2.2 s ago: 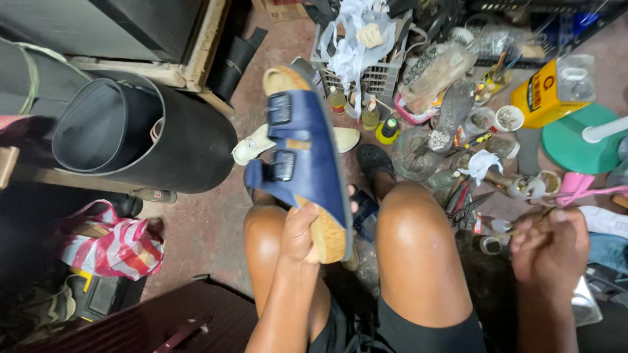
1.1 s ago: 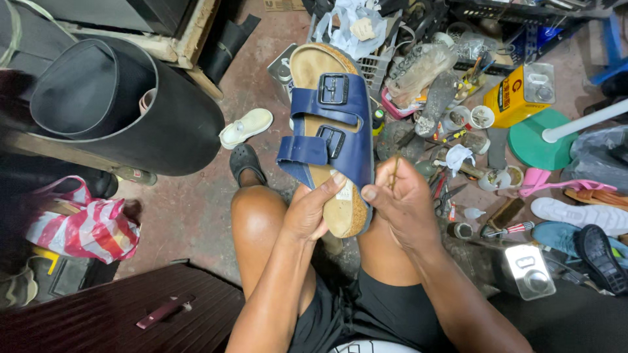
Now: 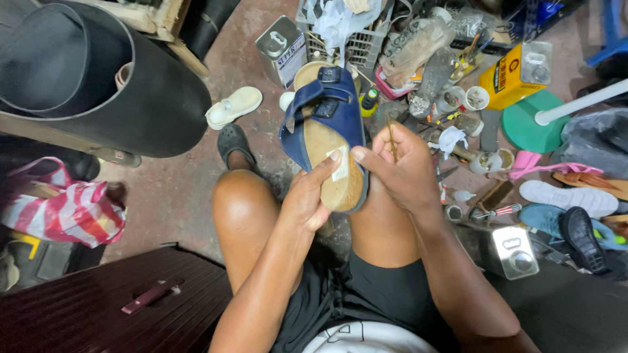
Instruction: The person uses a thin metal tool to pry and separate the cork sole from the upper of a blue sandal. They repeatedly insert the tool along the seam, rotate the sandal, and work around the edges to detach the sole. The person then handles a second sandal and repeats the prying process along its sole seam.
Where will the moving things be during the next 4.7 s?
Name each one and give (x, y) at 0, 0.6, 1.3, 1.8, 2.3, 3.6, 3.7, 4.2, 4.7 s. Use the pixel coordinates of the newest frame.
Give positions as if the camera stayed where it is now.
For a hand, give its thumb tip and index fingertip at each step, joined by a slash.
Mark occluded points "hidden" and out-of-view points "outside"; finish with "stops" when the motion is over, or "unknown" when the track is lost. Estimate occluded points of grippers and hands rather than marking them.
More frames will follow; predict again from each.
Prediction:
blue two-strap sandal: (334, 120) (337, 125) (320, 121) (317, 118) (313, 118) (319, 119) (312, 119) (306, 120) (316, 137)
tan cork footbed: (332, 162) (333, 179) (319, 194) (317, 193) (315, 194) (319, 198) (315, 200) (274, 116) (286, 62)
thin brass-coloured tool: (392, 142) (426, 167) (379, 203) (377, 199) (384, 212) (398, 176) (463, 153) hidden hidden
left hand: (334, 156)/(345, 151) (334, 162)/(349, 154) (316, 172)/(329, 156) (313, 169)/(325, 152) (309, 166)/(329, 155) (314, 171)/(333, 158) (311, 172)/(335, 159) (311, 179)/(319, 159) (315, 191)/(316, 158)
right hand: (356, 153)/(376, 154) (450, 153)/(406, 172) (349, 188)/(353, 182) (343, 187)/(347, 178) (350, 204)/(351, 195) (358, 171)/(359, 162) (435, 169)/(414, 164) (357, 193)/(345, 194) (353, 217)/(323, 205)

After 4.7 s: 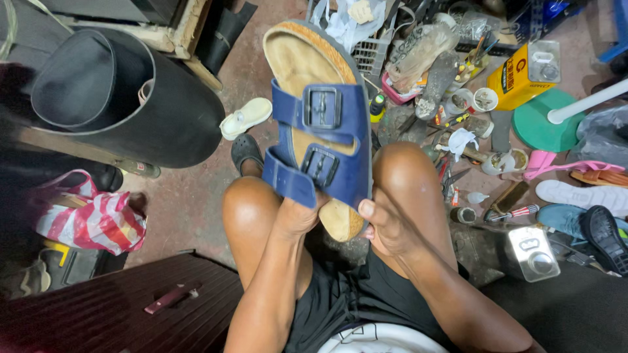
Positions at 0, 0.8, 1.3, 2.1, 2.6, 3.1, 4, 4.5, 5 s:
blue two-strap sandal: (332, 142) (340, 230) (332, 286) (348, 350) outside outside outside outside outside
tan cork footbed: (306, 83) (322, 170) (309, 234) (319, 296) (319, 314) (306, 309) (283, 313) (277, 306) (292, 296)
left hand: (332, 188)/(332, 160) (223, 287)/(269, 153) (257, 199)/(276, 174) (274, 260)/(278, 245) (263, 288)/(294, 282) (252, 280)/(279, 269) outside/(280, 309) (300, 338)/(281, 295) (311, 330)/(296, 286)
right hand: (364, 205)/(339, 198) (378, 292)/(335, 245) (377, 325)/(342, 283) outside/(333, 313) outside/(343, 312) outside/(331, 333) outside (389, 297)/(374, 297) (361, 310)/(360, 307)

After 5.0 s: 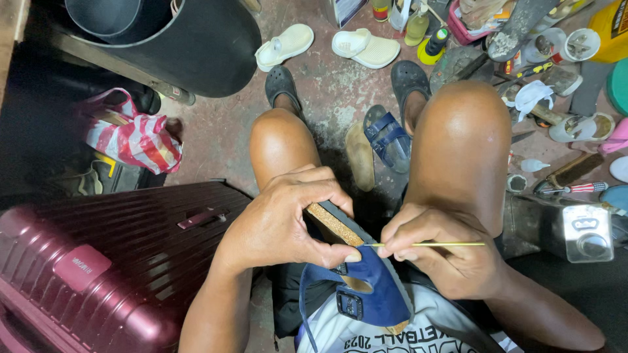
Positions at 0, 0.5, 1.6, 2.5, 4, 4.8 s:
blue two-strap sandal: (373, 284) (372, 278) (368, 276) (368, 245) (374, 249) (372, 250)
tan cork footbed: (336, 226) (337, 218) (334, 217) (353, 255) (370, 211) (363, 217)
thin brass-coloured tool: (424, 245) (413, 237) hidden hidden hidden (391, 211)
left hand: (351, 257)/(341, 217) (352, 252)/(343, 210) (352, 250)/(341, 208) (361, 190)/(346, 149) (331, 262)/(387, 184) (332, 262)/(407, 197)
right hand: (400, 249)/(400, 246) (383, 245)/(382, 236) (426, 211)/(396, 209) (393, 240)/(375, 235) (400, 194)/(395, 159) (373, 192)/(351, 170)

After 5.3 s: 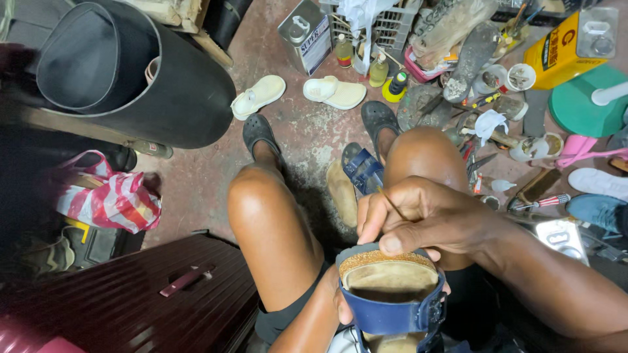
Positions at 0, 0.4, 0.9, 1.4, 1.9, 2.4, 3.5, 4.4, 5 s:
blue two-strap sandal: (391, 314) (408, 310) (420, 321) outside (414, 325) (434, 342) (438, 276) (411, 236) (337, 146)
tan cork footbed: (390, 279) (406, 277) (418, 283) (430, 318) (414, 287) (436, 302) (446, 235) (418, 219) (331, 126)
thin brass-coloured tool: (392, 206) (403, 199) (428, 205) (453, 251) (428, 241) (450, 228) (466, 196) (398, 98) (387, 174)
left hand: (338, 320)/(434, 255) (358, 295)/(446, 252) (348, 288)/(451, 269) (346, 296)/(471, 291) (346, 289)/(454, 301) (366, 281)/(470, 292) (401, 249)/(451, 243) (391, 201)/(427, 186) (304, 119)/(319, 108)
right hand: (389, 244)/(372, 244) (409, 237)/(393, 239) (425, 249)/(404, 244) (448, 290)/(413, 284) (432, 252)/(419, 241) (444, 272)/(432, 269) (448, 210)/(438, 190) (432, 131)/(426, 115) (353, 191)/(365, 190)

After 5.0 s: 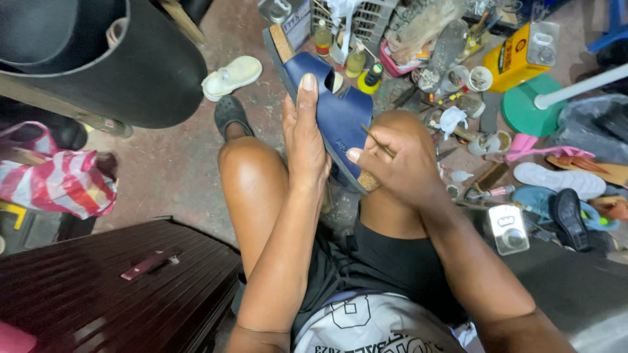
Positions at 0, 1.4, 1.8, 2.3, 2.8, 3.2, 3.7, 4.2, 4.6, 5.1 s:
blue two-strap sandal: (334, 113) (240, 84) (218, 78) (229, 77) (228, 74) (223, 75) (220, 75) (224, 77) (293, 84) (304, 88)
tan cork footbed: (329, 93) (281, 113) (289, 123) (298, 126) (299, 135) (295, 136) (292, 138) (298, 139) (250, 2) (286, 9)
thin brass-coloured tool: (378, 141) hidden (327, 145) (324, 148) (372, 126) (322, 131) (315, 141) (343, 168) (337, 58) (336, 53)
left hand: (305, 84)/(317, 77) (233, 97)/(274, 77) (247, 92)/(231, 78) (262, 91)/(237, 76) (262, 90)/(235, 70) (261, 90)/(222, 71) (258, 94)/(209, 72) (261, 95)/(207, 72) (331, 115)/(250, 57) (350, 123)/(259, 57)
right hand: (347, 156)/(357, 157) (314, 156)/(305, 133) (317, 150)/(306, 135) (320, 150)/(314, 137) (361, 108)/(329, 123) (310, 132)/(311, 124) (300, 138)/(301, 129) (321, 164)/(315, 153) (317, 55)/(311, 45) (309, 49)/(306, 40)

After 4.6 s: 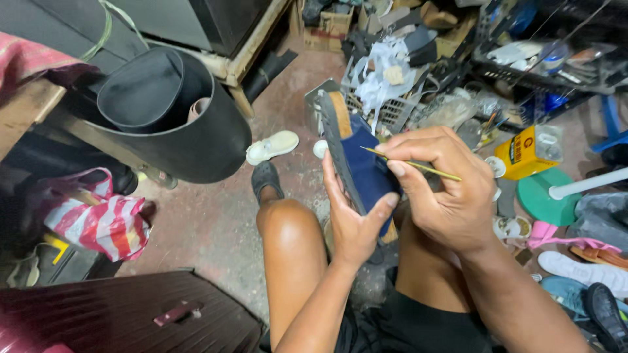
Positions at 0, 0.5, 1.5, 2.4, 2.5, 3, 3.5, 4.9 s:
blue two-strap sandal: (363, 172) (371, 175) (360, 173) (392, 192) (385, 191) (237, 175) (273, 167) (324, 161)
tan cork footbed: (341, 118) (365, 124) (331, 119) (429, 138) (430, 133) (431, 137) (417, 206) (408, 247)
thin brass-coloured tool: (412, 164) (413, 161) (508, 149) (535, 110) (537, 107) (548, 92) hidden hidden
left hand: (395, 198)/(329, 149) (407, 205)/(337, 150) (385, 205)/(336, 150) (371, 203)/(365, 160) (360, 197)/(356, 160) (211, 193)/(243, 158) (259, 187)/(259, 161) (328, 194)/(306, 158)
right hand: (397, 160)/(396, 155) (393, 156)/(394, 152) (481, 148)/(464, 143) (472, 91)/(468, 88) (486, 82)/(482, 80) (524, 89)/(519, 86) (457, 130)/(451, 127) (360, 188)/(349, 182)

